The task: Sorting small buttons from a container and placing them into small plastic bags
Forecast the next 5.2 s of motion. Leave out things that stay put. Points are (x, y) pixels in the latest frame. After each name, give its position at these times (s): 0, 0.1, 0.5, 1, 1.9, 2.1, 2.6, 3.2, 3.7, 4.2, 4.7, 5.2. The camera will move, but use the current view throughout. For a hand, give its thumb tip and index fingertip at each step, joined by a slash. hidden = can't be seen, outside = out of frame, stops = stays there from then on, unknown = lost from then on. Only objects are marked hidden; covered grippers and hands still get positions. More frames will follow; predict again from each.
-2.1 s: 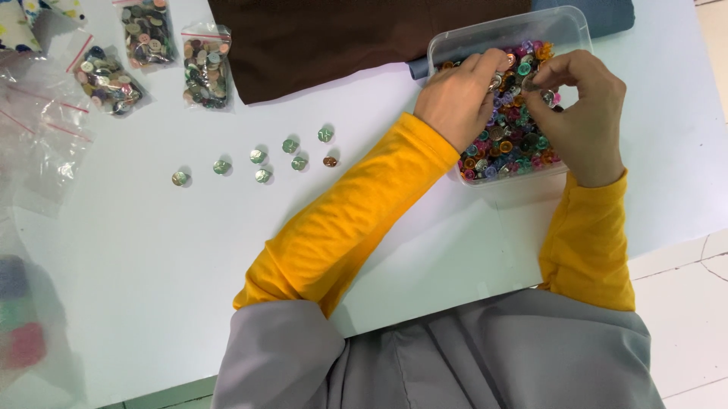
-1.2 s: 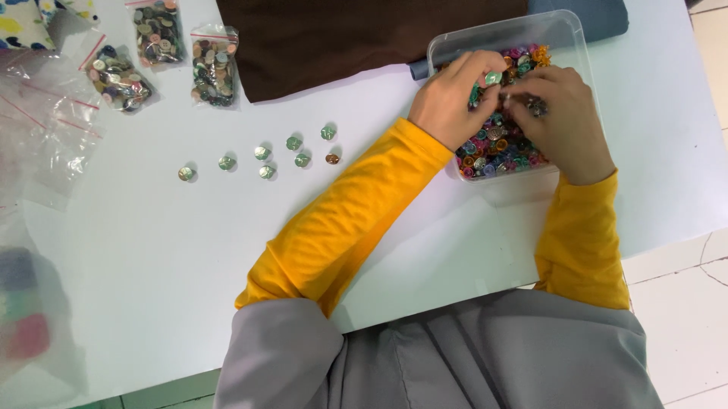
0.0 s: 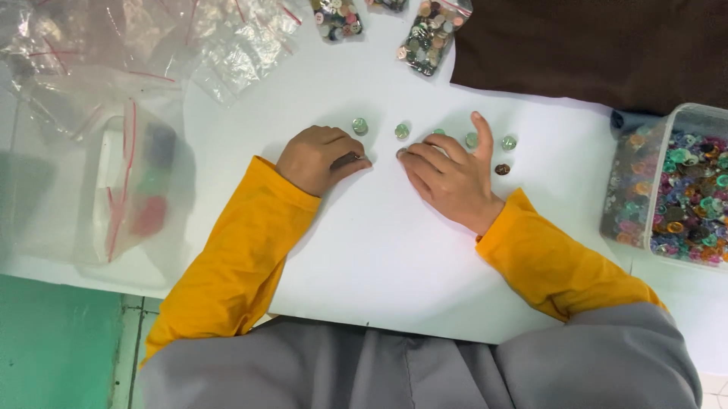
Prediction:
small clear zip bag with red seal: hidden hidden hidden hidden (290, 70) (319, 99) (311, 140) (324, 146) (331, 162) (317, 160) (296, 123) (319, 141)
shiny silver button: (402, 153) (404, 152) (407, 152) (351, 151) (351, 151) (351, 151) (351, 151) (351, 151) (350, 151) (349, 151) (348, 151) (362, 101)
left hand: (372, 160)/(360, 153) (370, 158)/(364, 150) (364, 153)/(360, 142) (300, 108)/(291, 90) (279, 105)/(282, 113) (312, 132)/(313, 135) (322, 135)/(326, 135) (341, 144)/(327, 144) (298, 124)/(344, 106) (318, 133)/(350, 130) (267, 85)/(307, 83) (298, 111)/(339, 105)
right hand: (406, 153)/(404, 160) (410, 153)/(406, 159) (411, 156)/(410, 156) (325, 148)/(324, 130) (307, 105)/(310, 78) (338, 105)/(334, 100) (333, 139)/(341, 139) (337, 138)/(334, 119) (338, 141)/(340, 135) (333, 154)/(330, 149) (353, 156)/(342, 136) (359, 104)/(359, 95)

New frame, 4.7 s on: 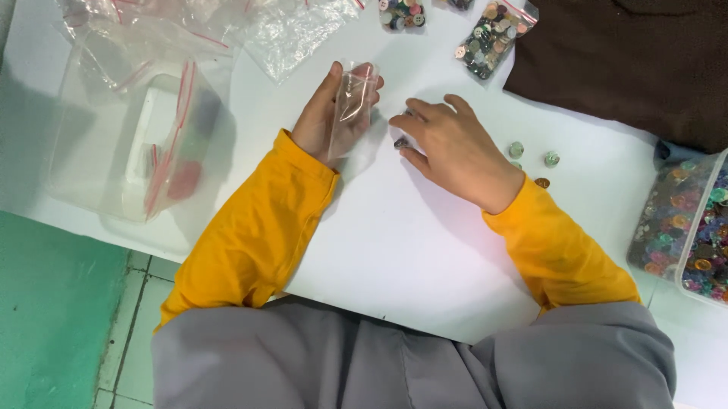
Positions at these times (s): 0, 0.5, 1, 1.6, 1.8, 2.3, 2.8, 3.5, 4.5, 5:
small clear zip bag with red seal: (353, 108) (377, 129) (388, 144) (369, 117) (369, 116) (387, 139) (385, 141) (463, 135) (477, 126) (491, 154)
shiny silver button: (449, 131) (449, 131) (449, 131) (447, 131) (451, 138) (435, 113) hidden hidden hidden hidden
shiny silver button: (515, 167) (515, 167) (515, 167) (515, 167) (515, 167) (515, 167) (515, 167) (515, 167) (518, 151) (540, 138)
shiny silver button: (400, 143) (442, 94) (418, 130) hidden hidden hidden hidden hidden hidden hidden
left hand: (335, 65)/(368, 69) (366, 96)/(400, 96) (392, 130)/(417, 123) (348, 72)/(388, 70) (349, 70)/(392, 74) (381, 105)/(418, 110) (379, 102)/(416, 109) (466, 90)/(498, 106) (476, 80)/(509, 90) (502, 124)/(523, 145)
right hand: (404, 149)/(396, 127) (436, 97)/(440, 88) (413, 139)/(407, 123) (470, 154)/(439, 128) (456, 144)/(441, 134) (426, 104)/(439, 98) (423, 115)/(418, 105) (537, 134)/(535, 126) (521, 158)/(514, 154) (536, 143)/(526, 126)

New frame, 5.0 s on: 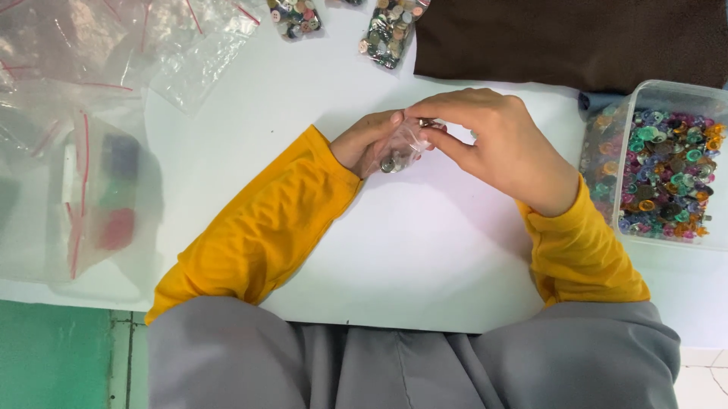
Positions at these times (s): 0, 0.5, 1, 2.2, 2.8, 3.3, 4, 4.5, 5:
small clear zip bag with red seal: (402, 145) (395, 123) (406, 141) (416, 81) (422, 78) (436, 76) (433, 75) stops
shiny copper-toned button: hidden (470, 153) (448, 103) hidden hidden hidden hidden hidden hidden
left hand: (400, 115)/(433, 129) (378, 82)/(416, 84) (399, 110)/(437, 111) (400, 102)/(399, 90) (401, 102)/(403, 83) (413, 126)/(415, 101) (409, 114)/(406, 96) (411, 113)/(413, 96) (412, 113)/(412, 99)
right hand: (423, 129)/(408, 115) (474, 156)/(465, 127) (440, 106)/(454, 100) (417, 97)/(428, 101) (420, 102)/(422, 96) (434, 93)/(429, 99) (433, 93)/(437, 92) (437, 89)/(428, 92) (430, 96)/(425, 90)

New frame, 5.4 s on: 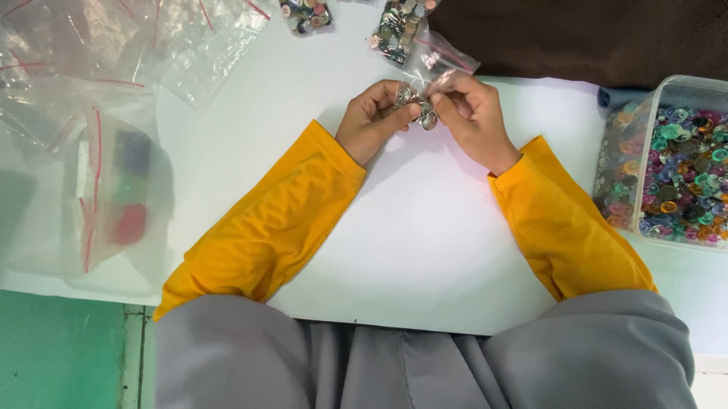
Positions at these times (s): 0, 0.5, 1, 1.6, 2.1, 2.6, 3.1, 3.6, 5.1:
small clear zip bag with red seal: (431, 77) (418, 82) (423, 90) (418, 69) (429, 70) (432, 73) (415, 87) (405, 68) (410, 77)
left hand: (416, 110)/(414, 98) (412, 105)/(407, 93) (408, 99)/(407, 93) (408, 100)/(409, 85) (419, 113)/(411, 88) (420, 115)/(412, 90) (416, 109)/(407, 83) (413, 106)/(407, 82) (407, 92)/(408, 74)
right hand: (432, 95)/(431, 98) (428, 101)/(427, 100) (436, 97)/(435, 99) (434, 95)/(435, 85) (436, 92)/(434, 83) (426, 111)/(429, 79) (425, 103)/(434, 79) (420, 110)/(428, 80) (430, 93)/(430, 90)

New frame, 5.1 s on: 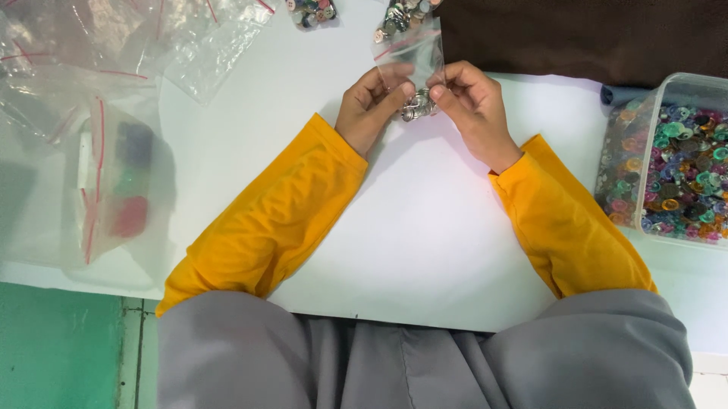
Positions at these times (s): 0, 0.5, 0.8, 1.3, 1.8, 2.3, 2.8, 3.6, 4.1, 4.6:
small clear zip bag with red seal: (413, 73) (421, 126) (415, 141) (417, 139) (420, 138) (415, 144) (418, 151) (417, 142) (415, 146) (383, 162)
left hand: (410, 88)/(411, 70) (417, 134)/(419, 117) (414, 137)/(416, 132) (409, 105)/(408, 113) (412, 106)/(405, 118) (420, 116)/(414, 124) (424, 126)/(418, 124) (412, 112)/(400, 119) (414, 113)/(401, 122) (379, 144)/(372, 139)
right hand: (433, 88)/(433, 86) (430, 122)/(435, 119) (439, 126)/(440, 121) (446, 108)/(447, 114) (444, 107)/(447, 108) (430, 119)/(437, 119) (426, 121)/(429, 123) (441, 111)/(448, 121) (438, 116)/(445, 126) (387, 168)/(388, 134)

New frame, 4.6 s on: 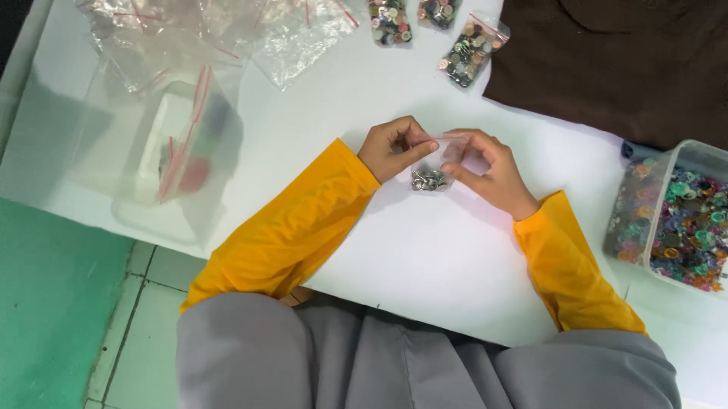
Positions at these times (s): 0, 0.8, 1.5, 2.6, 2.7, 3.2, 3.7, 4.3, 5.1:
small clear zip bag with red seal: (435, 162) (178, 105) (185, 101) (174, 129) (177, 129) (176, 129) (175, 133) (177, 130) (186, 120)
left hand: (433, 147)/(426, 142) (152, 130)/(139, 104) (181, 131)/(179, 134) (208, 168)/(138, 134) (207, 172)/(141, 115) (190, 181)/(171, 161) (196, 184)/(177, 129) (192, 177)/(176, 142) (316, 159)/(302, 139)
right hand: (439, 168)/(446, 138) (167, 92)/(138, 63) (189, 63)/(176, 79) (175, 95)/(170, 111) (185, 99)/(182, 114) (170, 100)/(172, 106) (172, 114)/(188, 126) (173, 118)/(184, 124) (309, 150)/(300, 136)

